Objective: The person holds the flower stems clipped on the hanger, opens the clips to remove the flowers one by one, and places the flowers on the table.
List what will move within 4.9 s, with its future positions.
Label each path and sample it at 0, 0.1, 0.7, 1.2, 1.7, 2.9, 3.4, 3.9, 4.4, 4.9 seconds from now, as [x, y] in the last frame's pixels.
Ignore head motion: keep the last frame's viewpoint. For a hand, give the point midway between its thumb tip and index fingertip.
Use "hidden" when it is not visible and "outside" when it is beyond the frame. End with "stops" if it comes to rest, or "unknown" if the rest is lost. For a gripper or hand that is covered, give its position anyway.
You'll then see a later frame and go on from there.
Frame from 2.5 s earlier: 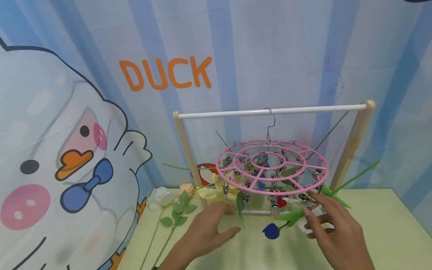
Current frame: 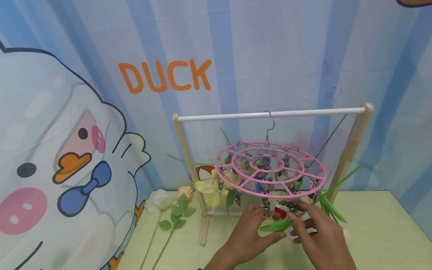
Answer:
blue tulip: [283, 224] [282, 223] [276, 223] [275, 221] [275, 223] [272, 236] [262, 232] [250, 230] [238, 229] [222, 233]
left hand: [277, 218] [276, 218] [269, 216] [266, 216] [267, 217] [259, 227] [248, 222] [236, 221] [228, 219] [215, 217]
right hand: [283, 201] [281, 201] [274, 200] [272, 202] [272, 203] [273, 202] [274, 199] [275, 199] stops

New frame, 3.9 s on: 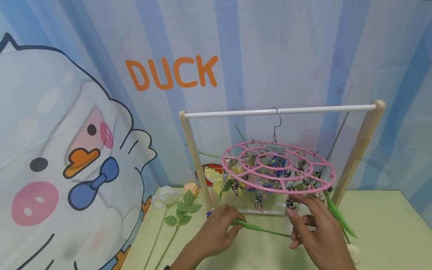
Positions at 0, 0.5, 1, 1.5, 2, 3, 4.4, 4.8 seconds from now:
blue tulip: [255, 228] [246, 225] [239, 228] [220, 227] [207, 222] [202, 217] [211, 216] [205, 221]
left hand: [241, 218] [233, 216] [220, 214] [209, 216] [200, 214] [196, 210] [198, 213] [197, 215]
right hand: [281, 197] [283, 197] [285, 197] [285, 197] [285, 197] [288, 198] [293, 200] [305, 201]

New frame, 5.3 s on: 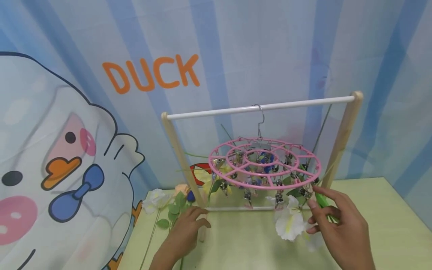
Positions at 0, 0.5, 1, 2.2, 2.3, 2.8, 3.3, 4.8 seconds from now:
white ruffled flower with thin stem: [298, 213] [298, 213] [298, 213] [284, 219] [281, 220] [270, 223] [266, 223] [265, 222]
left hand: [203, 220] [227, 216] [251, 218] [278, 215] [278, 215] [266, 217] [258, 219] [259, 218]
right hand: [302, 190] [299, 186] [296, 186] [282, 198] [280, 200] [269, 204] [262, 206] [261, 205]

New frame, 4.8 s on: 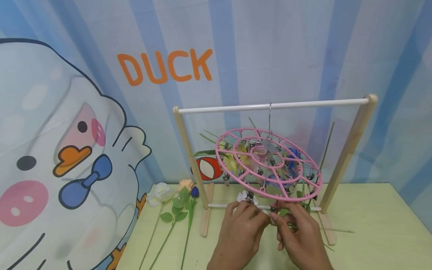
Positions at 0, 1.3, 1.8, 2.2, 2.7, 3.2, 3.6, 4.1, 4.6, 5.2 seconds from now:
white ruffled flower with thin stem: [270, 221] [259, 228] [247, 229] [237, 233] [229, 237] [225, 236] [223, 236] [220, 236] stops
left hand: [264, 216] [241, 220] [226, 218] [221, 221] [218, 221] [218, 220] [217, 219] [216, 219] [215, 222] [215, 223]
right hand: [266, 204] [276, 198] [280, 197] [282, 197] [283, 197] [283, 196] [285, 195] [305, 195] [316, 193] [305, 193]

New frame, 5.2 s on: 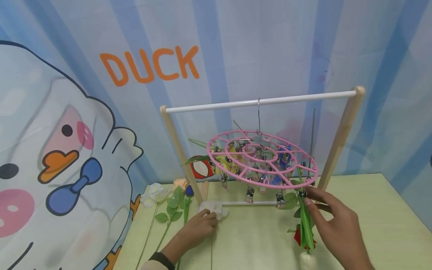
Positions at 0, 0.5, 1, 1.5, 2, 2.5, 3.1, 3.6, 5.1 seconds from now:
white ruffled flower with thin stem: [212, 233] [213, 233] [217, 234] [201, 212] stops
cream tulip with green leaves: [304, 214] [300, 214] [294, 215] [285, 217] [271, 221] [257, 223] [250, 228] [247, 225] [244, 222]
left hand: [210, 221] [212, 221] [215, 223] [224, 222] [246, 224] [253, 223] [249, 223] [246, 220] [240, 217]
right hand: [297, 188] [293, 189] [289, 191] [282, 195] [270, 201] [259, 206] [250, 207] [249, 208] [246, 206]

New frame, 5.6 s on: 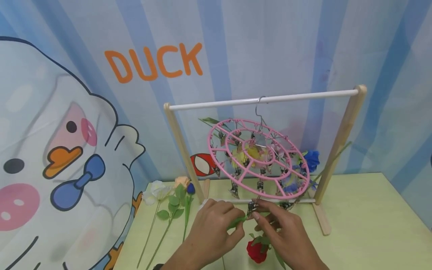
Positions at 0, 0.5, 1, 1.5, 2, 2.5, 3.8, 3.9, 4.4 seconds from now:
cream tulip with green leaves: [246, 218] [249, 216] [250, 216] [251, 215] [251, 217] [248, 213] [241, 215] [240, 215] [235, 225]
left hand: [241, 215] [243, 213] [245, 212] [245, 212] [244, 212] [233, 210] [212, 205] [211, 204] [207, 204]
right hand: [248, 203] [251, 202] [251, 201] [252, 201] [256, 199] [258, 199] [263, 194] stops

